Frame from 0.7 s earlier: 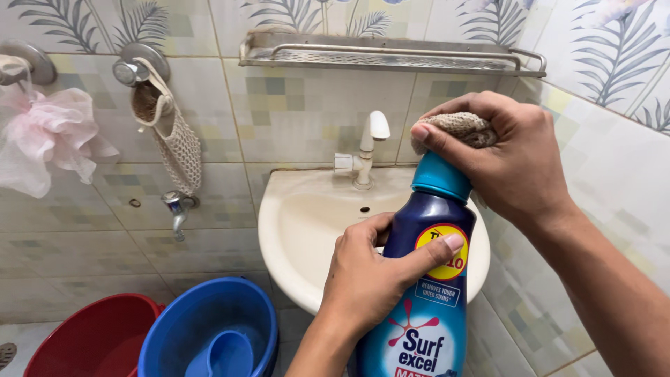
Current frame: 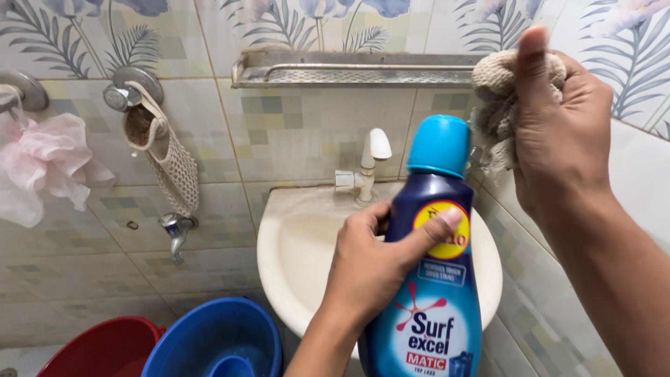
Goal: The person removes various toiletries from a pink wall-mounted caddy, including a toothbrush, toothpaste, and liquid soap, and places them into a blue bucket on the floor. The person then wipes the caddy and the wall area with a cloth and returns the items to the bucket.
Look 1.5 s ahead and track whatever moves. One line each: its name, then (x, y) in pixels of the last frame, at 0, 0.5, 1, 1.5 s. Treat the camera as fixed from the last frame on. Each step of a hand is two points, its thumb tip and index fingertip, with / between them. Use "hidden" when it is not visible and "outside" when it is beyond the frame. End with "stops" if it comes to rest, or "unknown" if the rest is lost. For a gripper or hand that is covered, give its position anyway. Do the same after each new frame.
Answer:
blue Surf Excel detergent bottle: (427, 262) (375, 190) (312, 147) (281, 152)
beige knitted cloth: (505, 99) (388, 115) (317, 205) (352, 263)
left hand: (450, 220)/(432, 222) (344, 110)/(364, 166) (275, 71)/(306, 128) (225, 84)/(276, 122)
right hand: (535, 40)/(497, 71) (375, 123)/(371, 86) (318, 245)/(291, 215) (365, 260)/(355, 252)

